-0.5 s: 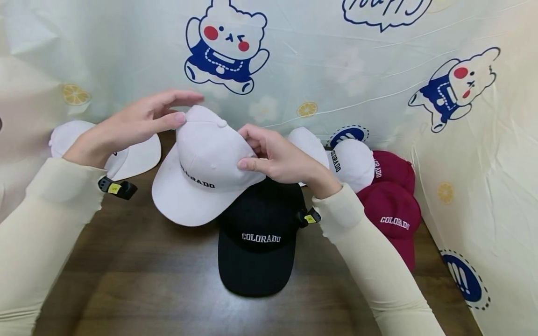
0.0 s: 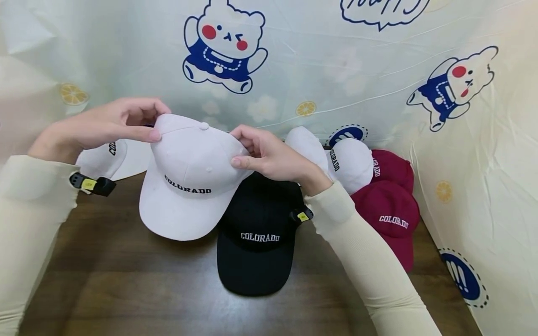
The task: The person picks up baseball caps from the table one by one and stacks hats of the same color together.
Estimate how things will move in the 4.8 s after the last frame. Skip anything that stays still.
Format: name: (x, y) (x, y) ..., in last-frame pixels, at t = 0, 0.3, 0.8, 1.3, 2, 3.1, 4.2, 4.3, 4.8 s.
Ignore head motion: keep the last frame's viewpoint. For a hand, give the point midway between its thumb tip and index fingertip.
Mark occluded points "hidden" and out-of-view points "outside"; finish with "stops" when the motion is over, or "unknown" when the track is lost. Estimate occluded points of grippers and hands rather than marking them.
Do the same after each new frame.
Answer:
white Colorado baseball cap: (192, 174) (179, 171) (161, 189) (153, 208) (150, 223) (144, 233) (127, 217) stops
left hand: (157, 130) (137, 131) (114, 150) (107, 175) (107, 186) (104, 192) (106, 176) (108, 169) (132, 139)
right hand: (220, 155) (207, 152) (189, 163) (177, 178) (172, 184) (168, 192) (183, 177) (195, 169) (281, 141)

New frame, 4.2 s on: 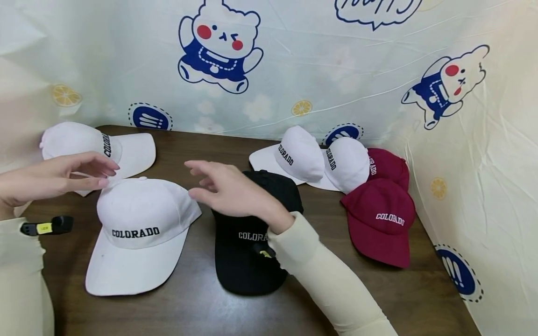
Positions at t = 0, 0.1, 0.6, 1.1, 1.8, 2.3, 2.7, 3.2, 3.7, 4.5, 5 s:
white Colorado baseball cap: (293, 156) (293, 156) (293, 156) (293, 156) (293, 156) (294, 156) (291, 156) (291, 158) (294, 158) (300, 135) (270, 163)
left hand: (102, 176) (104, 169) (127, 139) (194, 131) (231, 142) (235, 145) (238, 148) (236, 149) (233, 147) (219, 134) (215, 133)
right hand: (179, 177) (191, 169) (276, 140) (310, 136) (319, 145) (315, 156) (309, 160) (300, 158) (301, 154) (318, 130) (298, 140)

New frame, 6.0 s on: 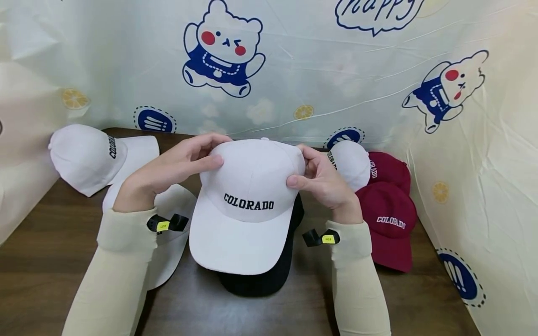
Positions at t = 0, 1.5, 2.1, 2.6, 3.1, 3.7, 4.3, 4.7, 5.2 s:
white Colorado baseball cap: (248, 203) (183, 221) (161, 225) (141, 224) (139, 225) (140, 223) (139, 222) (138, 221) (145, 224)
left hand: (221, 153) (138, 179) (118, 184) (107, 183) (109, 185) (107, 186) (107, 181) (106, 179) (102, 162)
right hand: (277, 169) (210, 192) (185, 195) (171, 190) (169, 191) (168, 189) (168, 191) (169, 190) (181, 181)

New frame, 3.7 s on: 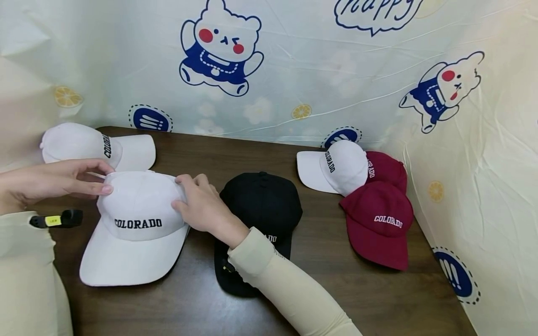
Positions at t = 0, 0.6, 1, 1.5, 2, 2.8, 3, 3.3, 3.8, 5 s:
left hand: (101, 186) (102, 182) (101, 180) (97, 161) (111, 143) (181, 141) (194, 143) (210, 152) (227, 166) (219, 158)
right hand: (165, 190) (165, 191) (166, 190) (178, 181) (259, 153) (335, 141) (344, 142) (352, 148) (356, 160) (341, 150)

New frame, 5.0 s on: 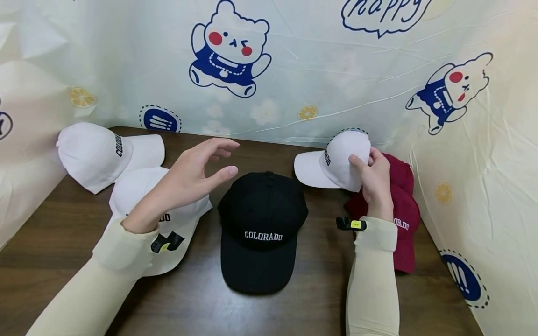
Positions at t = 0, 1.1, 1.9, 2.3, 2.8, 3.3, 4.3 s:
white Colorado baseball cap: (338, 161) (265, 178) (234, 221) (230, 217) (213, 209) (181, 204) (152, 212)
left hand: (228, 157) (199, 132) (196, 176) (187, 176) (168, 164) (131, 155) (108, 169)
right hand: (348, 150) (296, 159) (267, 188) (262, 185) (247, 166) (222, 167) (186, 178)

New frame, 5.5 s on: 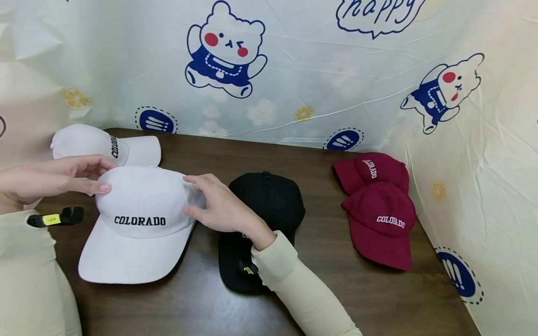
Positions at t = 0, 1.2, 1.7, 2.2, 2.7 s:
left hand: (105, 182) (108, 182) (108, 181) (105, 180) (92, 155)
right hand: (175, 193) (172, 206) (172, 207) (172, 206) (180, 191)

